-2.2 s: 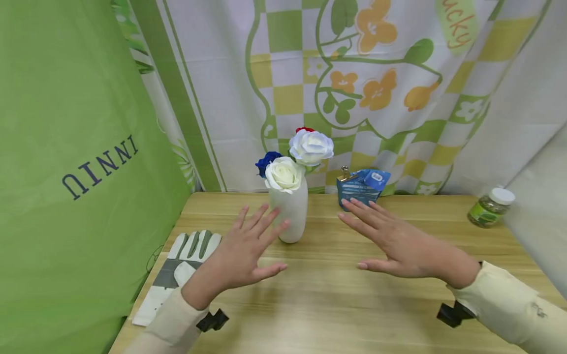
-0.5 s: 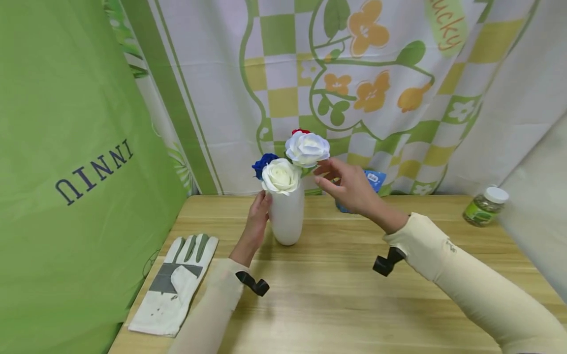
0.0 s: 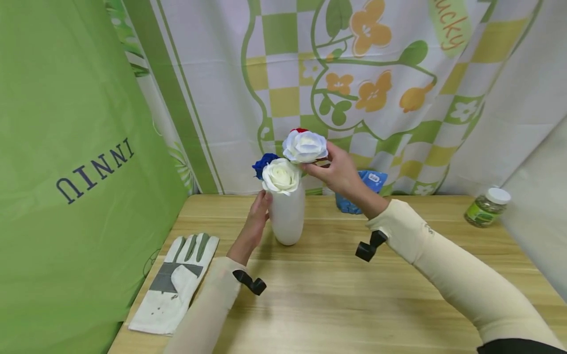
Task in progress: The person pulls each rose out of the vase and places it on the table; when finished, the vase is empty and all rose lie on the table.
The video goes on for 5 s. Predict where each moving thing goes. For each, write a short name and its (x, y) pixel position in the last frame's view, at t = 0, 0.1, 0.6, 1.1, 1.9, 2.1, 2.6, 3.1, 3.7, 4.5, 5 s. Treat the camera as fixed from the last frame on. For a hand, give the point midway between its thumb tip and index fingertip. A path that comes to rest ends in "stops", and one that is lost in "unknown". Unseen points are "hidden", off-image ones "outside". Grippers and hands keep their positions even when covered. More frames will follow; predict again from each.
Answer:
pale blue rose: (305, 148) (303, 147) (299, 144) (299, 138) (305, 122) (307, 114) (311, 93) (301, 75) (301, 41) (299, 74) (308, 95)
red rose: (300, 130) (300, 130) (300, 130) hidden hidden hidden hidden hidden hidden hidden (281, 87)
right hand: (308, 156) (306, 156) (300, 152) (301, 146) (307, 132) (307, 125) (311, 103) (302, 87) (302, 58) (300, 87) (307, 102)

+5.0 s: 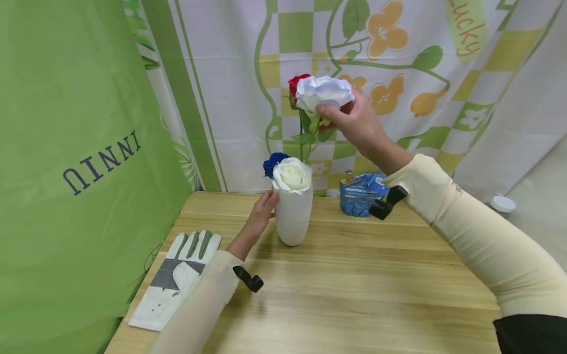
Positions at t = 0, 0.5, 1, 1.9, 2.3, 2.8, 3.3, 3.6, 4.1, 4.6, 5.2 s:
pale blue rose: (323, 94) (322, 93) (322, 96) (317, 98) (326, 89) (330, 66) (335, 69) (340, 56) (347, 64) (331, 76) (333, 93)
red rose: (298, 86) (296, 83) (306, 76) (286, 87) (286, 88) (302, 97) (303, 100) (307, 89) (307, 94) (299, 107) (303, 120)
right hand: (322, 101) (322, 99) (325, 103) (322, 108) (329, 95) (333, 75) (340, 75) (340, 65) (348, 73) (332, 85) (333, 99)

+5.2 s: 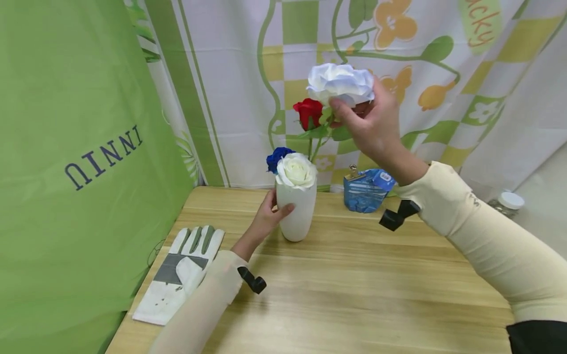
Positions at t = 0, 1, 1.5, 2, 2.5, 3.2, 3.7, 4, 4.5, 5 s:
pale blue rose: (340, 86) hidden hidden (480, 60) (396, 156) (390, 195) (382, 207) (382, 209) (379, 216) (373, 223)
red rose: (308, 114) (322, 137) stops

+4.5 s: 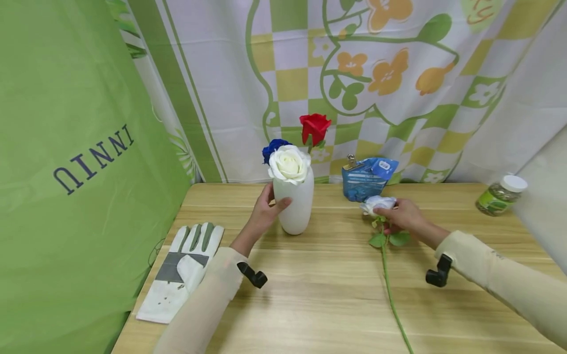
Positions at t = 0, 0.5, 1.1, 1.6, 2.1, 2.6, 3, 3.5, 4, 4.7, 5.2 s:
pale blue rose: (378, 206) (373, 214) (371, 215) (370, 218) stops
red rose: (315, 129) (315, 129) (315, 129) (315, 129) (315, 129) (313, 128) (312, 129) (311, 126) (305, 114) (307, 95) (315, 71)
left hand: (289, 188) (289, 187) (280, 180) stops
right hand: (380, 210) (376, 217) (375, 221) (382, 218) (346, 142) (317, 131) (314, 135) (313, 131) (308, 120) (309, 101) (316, 81)

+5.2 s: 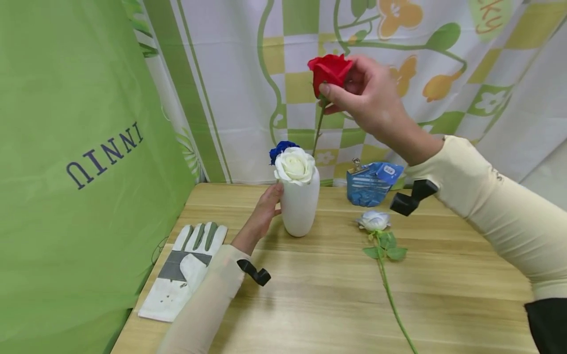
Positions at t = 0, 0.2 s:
red rose: (330, 74) (334, 63)

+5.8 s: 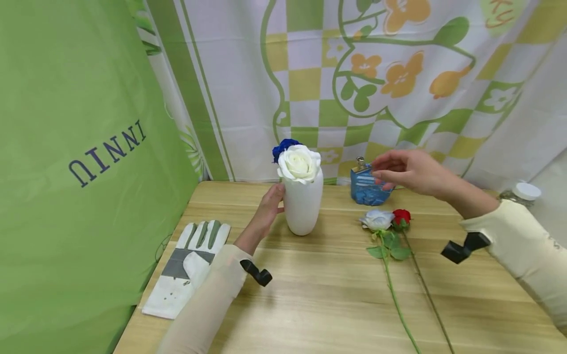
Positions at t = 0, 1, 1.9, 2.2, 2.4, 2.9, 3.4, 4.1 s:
cream white rose: (299, 164) (298, 164) (296, 163) (299, 158) (299, 157) (303, 139) (298, 123) (304, 109)
dark blue rose: (283, 148) (283, 148) (283, 148) (283, 148) (283, 148) (278, 143) (274, 134) (282, 125)
right hand: (375, 171) (313, 171) (303, 167) (306, 164) (306, 162) (309, 146) (304, 129) (312, 115)

